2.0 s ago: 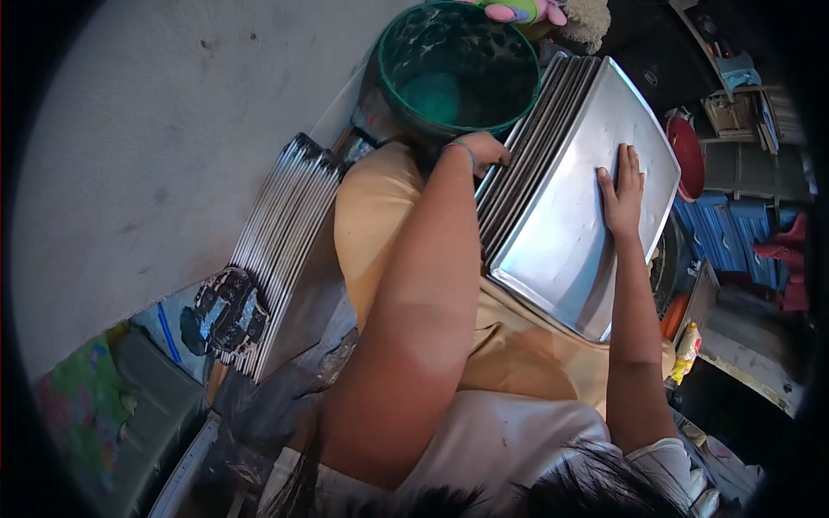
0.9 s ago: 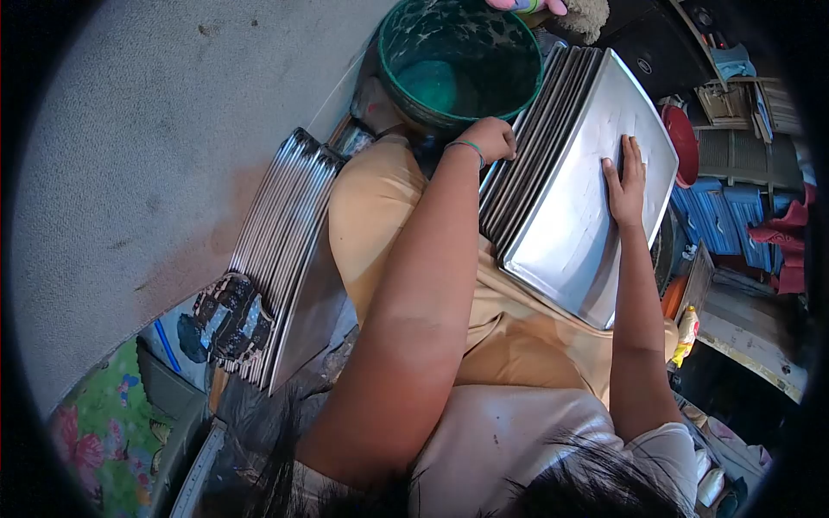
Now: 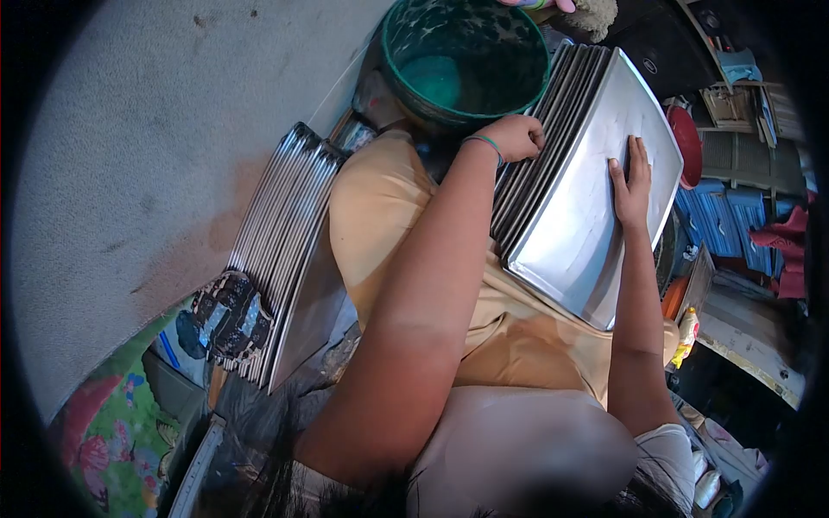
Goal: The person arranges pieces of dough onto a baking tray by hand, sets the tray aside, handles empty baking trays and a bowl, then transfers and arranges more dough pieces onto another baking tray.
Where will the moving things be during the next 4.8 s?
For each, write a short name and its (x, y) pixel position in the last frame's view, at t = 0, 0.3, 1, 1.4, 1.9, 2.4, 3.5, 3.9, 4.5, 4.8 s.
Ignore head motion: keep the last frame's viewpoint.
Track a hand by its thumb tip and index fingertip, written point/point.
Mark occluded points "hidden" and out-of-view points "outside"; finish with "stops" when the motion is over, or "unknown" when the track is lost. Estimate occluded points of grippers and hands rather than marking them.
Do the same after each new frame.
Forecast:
green and pink plush toy: (538, 3) (538, 3) (538, 3) (538, 3) (538, 3) outside outside stops
left hand: (539, 156)/(536, 149) (539, 157)/(539, 149) (548, 155)/(548, 150) (559, 154)/(544, 149) (557, 148)/(553, 141) (531, 8)/outside (610, 67)/(576, 34) (571, 173)/(526, 134) (549, 153)/(532, 157) (549, 154)/(528, 154)
right hand: (612, 159)/(632, 137) (613, 160)/(633, 137) (614, 159)/(631, 136) (612, 160)/(633, 137) (611, 162)/(636, 141) (612, 161)/(634, 139) (613, 160)/(634, 135) (663, 220)/(658, 216) (663, 225)/(632, 202) (663, 218)/(631, 197)

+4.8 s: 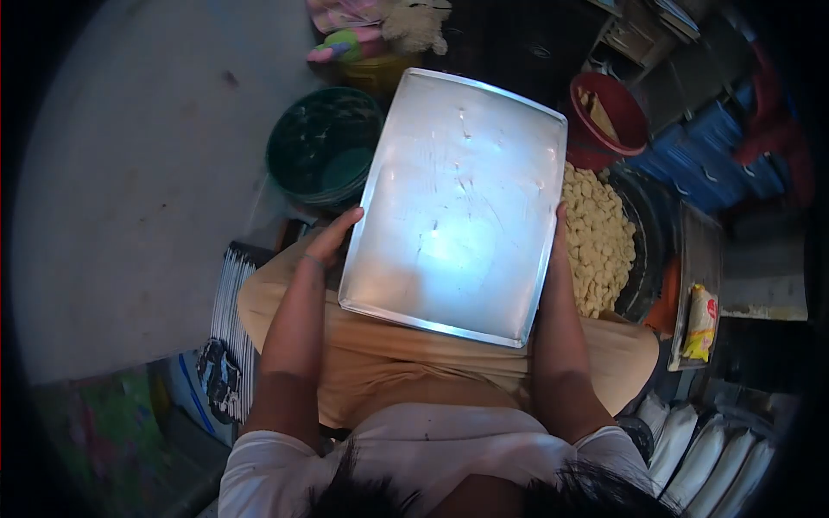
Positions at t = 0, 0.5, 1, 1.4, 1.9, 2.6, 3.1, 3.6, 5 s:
stack of silver baking trays: (460, 205) (467, 201) (462, 201) (457, 215) (451, 229) (415, 184) (350, 150) (346, 157) (325, 139)
left hand: (360, 208)/(374, 211) (375, 207)/(390, 213) (371, 188)/(381, 196) (358, 200)/(381, 209) (338, 215)/(366, 218) (290, 178)/(317, 180) (254, 145)/(272, 155) (207, 248)/(230, 230) (279, 243)/(319, 222)
right hand: (561, 202)/(527, 198) (568, 195)/(534, 192) (567, 196)/(537, 190) (564, 207)/(542, 201) (574, 215)/(547, 204) (529, 143)/(505, 142) (423, 112)/(410, 121) (414, 118)/(399, 123) (367, 178)/(389, 168)

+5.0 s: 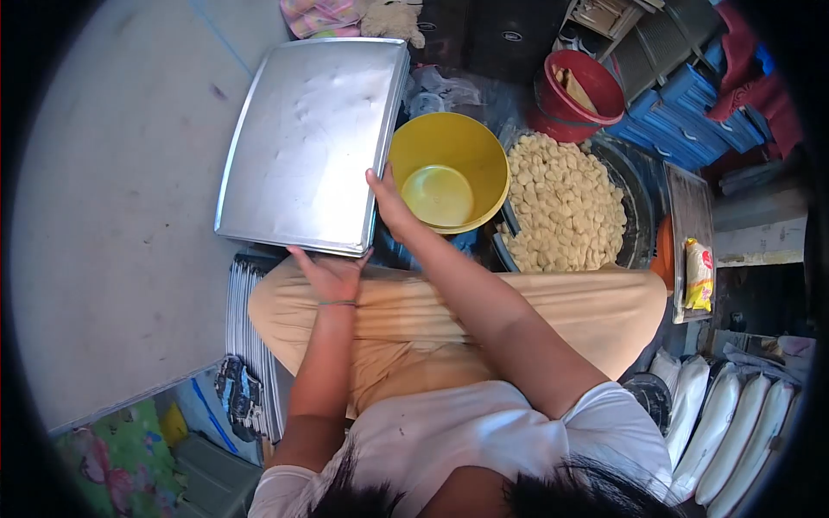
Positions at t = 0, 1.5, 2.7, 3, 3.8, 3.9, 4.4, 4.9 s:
yellow plastic bucket: (447, 174) (444, 199) (452, 194) (451, 183) (445, 179) stops
black basin of dough pieces: (573, 207) (574, 218) (571, 227) (573, 224) (573, 212) stops
single silver baking tray: (281, 388) (281, 388) (281, 388) (281, 388) (281, 388) (281, 388) (281, 388) (295, 370)
left hand: (289, 245)/(324, 221) (410, 228)/(386, 224) (440, 239)/(428, 233) (433, 222)/(419, 218) (447, 306)/(440, 276) (405, 339)/(408, 314) (288, 352)/(267, 345) (272, 358)/(271, 368)
right hand: (367, 173)/(384, 162) (534, 260)/(555, 259) (595, 302)/(597, 305) (590, 299)/(585, 300) (487, 226)/(491, 224) (487, 223)/(491, 225) (487, 226)/(521, 214) (505, 231)/(523, 215)

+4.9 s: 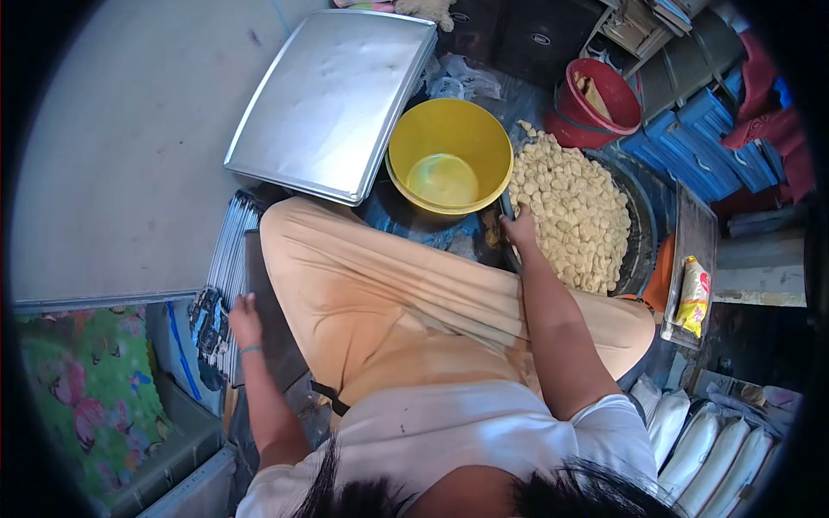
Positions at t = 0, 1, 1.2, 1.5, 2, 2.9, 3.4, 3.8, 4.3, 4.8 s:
yellow plastic bucket: (449, 157) (475, 167) (470, 166) (462, 165) (449, 163) (427, 147) hidden hidden hidden hidden
single silver baking tray: (268, 311) (350, 136) (438, 152) (507, 190) (622, 170) (499, 181) (471, 165) (470, 161) (466, 161) (465, 156)
left hand: (249, 293)/(246, 305) (108, 110)/(130, 92) (336, 65)/(353, 79) (459, 110)/(450, 109) (406, 174)/(383, 159) (432, 191)/(394, 159) (392, 162)/(384, 148) (404, 163)/(392, 154) (430, 187)/(410, 162) (604, 256)/(607, 232)
right hand: (502, 215)/(522, 204) (500, 183)/(507, 194) (551, 191)/(518, 186) (582, 216)/(568, 205) (681, 176)/(678, 167) (498, 140)/(511, 124) (527, 175)/(522, 181) (525, 171)/(511, 179) (524, 168)/(519, 176) (695, 242)/(711, 247)

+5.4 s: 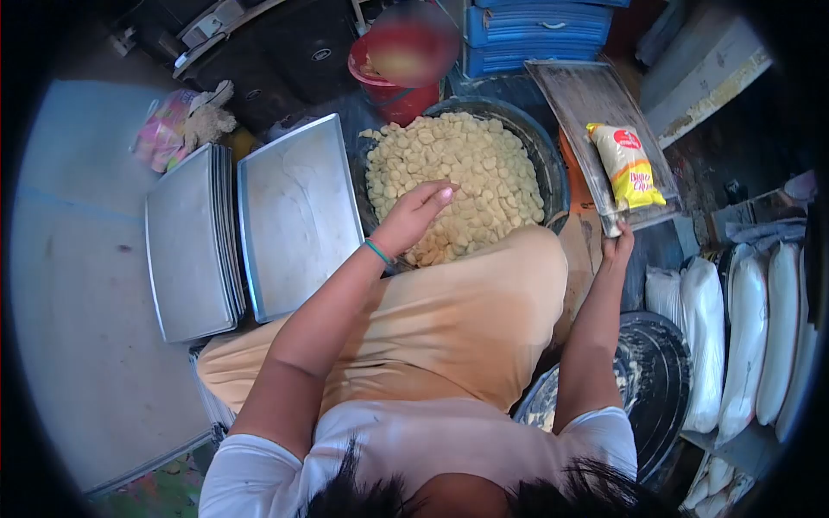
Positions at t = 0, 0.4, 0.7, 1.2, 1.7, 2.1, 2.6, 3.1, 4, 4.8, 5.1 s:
stack of silver baking trays: (188, 246) (188, 246) (188, 246) (188, 246) (188, 246) (188, 246) (188, 246) (195, 257) (192, 261) (219, 251) (209, 253)
black basin of dough pieces: (460, 185) (460, 185) (460, 185) (460, 185) (460, 185) (460, 185) (438, 184) stops
dark tray with bread crumb bag: (605, 142) (573, 149) (524, 134) (422, 86) (409, 73) (396, 72) stops
left hand: (449, 193)/(455, 189) (514, 163)/(512, 166) (493, 161)/(488, 146) (416, 115)/(402, 106) (411, 95)/(417, 92) (406, 96)/(410, 95) (165, 254)/(173, 242) (160, 350)/(178, 338) (156, 336)/(173, 318) (164, 282)/(185, 283) (160, 284)/(184, 284)
right hand: (618, 220)/(621, 206) (585, 245)/(589, 226) (570, 233)/(570, 210) (512, 130)/(503, 117) (523, 76)/(518, 82) (531, 104)/(510, 106) (486, 82)/(514, 91) (227, 231)/(235, 229) (207, 221)/(217, 229) (248, 196)/(255, 202) (227, 195)/(238, 202)

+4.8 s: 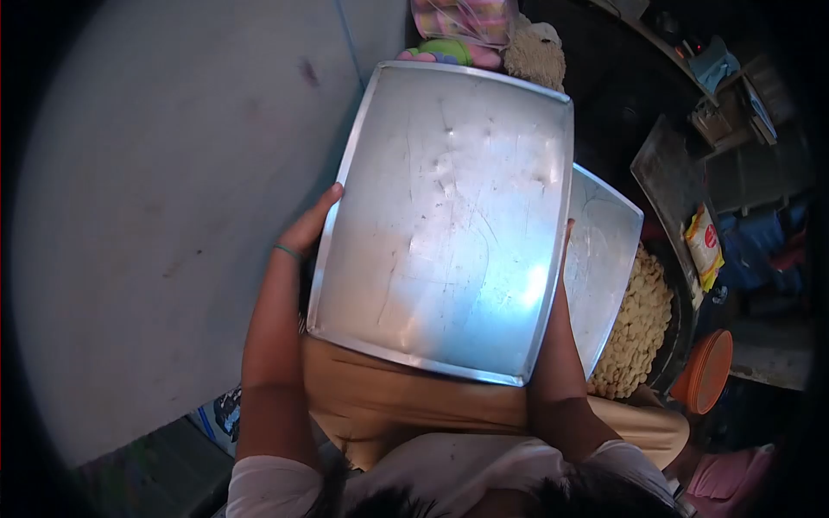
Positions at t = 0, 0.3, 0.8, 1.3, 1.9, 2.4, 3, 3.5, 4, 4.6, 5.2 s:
stack of silver baking trays: (448, 214) (446, 211) (445, 209) (442, 207) (453, 224) (601, 336) (662, 464) (660, 468) (667, 469) (695, 412) (707, 385)
left hand: (339, 182)/(351, 200) (326, 178)/(346, 197) (333, 135)/(361, 149) (326, 138)/(356, 150) (351, 159)/(370, 170) (536, 282)/(516, 241) (702, 407)/(686, 390) (712, 427)/(690, 418) (694, 420)/(681, 419) (718, 361)/(706, 366) (733, 332)/(718, 332)
right hand: (569, 222)/(531, 206) (580, 214)/(536, 200) (562, 209)/(529, 198) (562, 213)/(529, 198) (570, 234)/(541, 218) (713, 387)/(690, 337) (693, 502)/(696, 475) (668, 504)/(672, 481) (667, 510)/(671, 487) (698, 456)/(698, 436) (720, 427)/(719, 407)

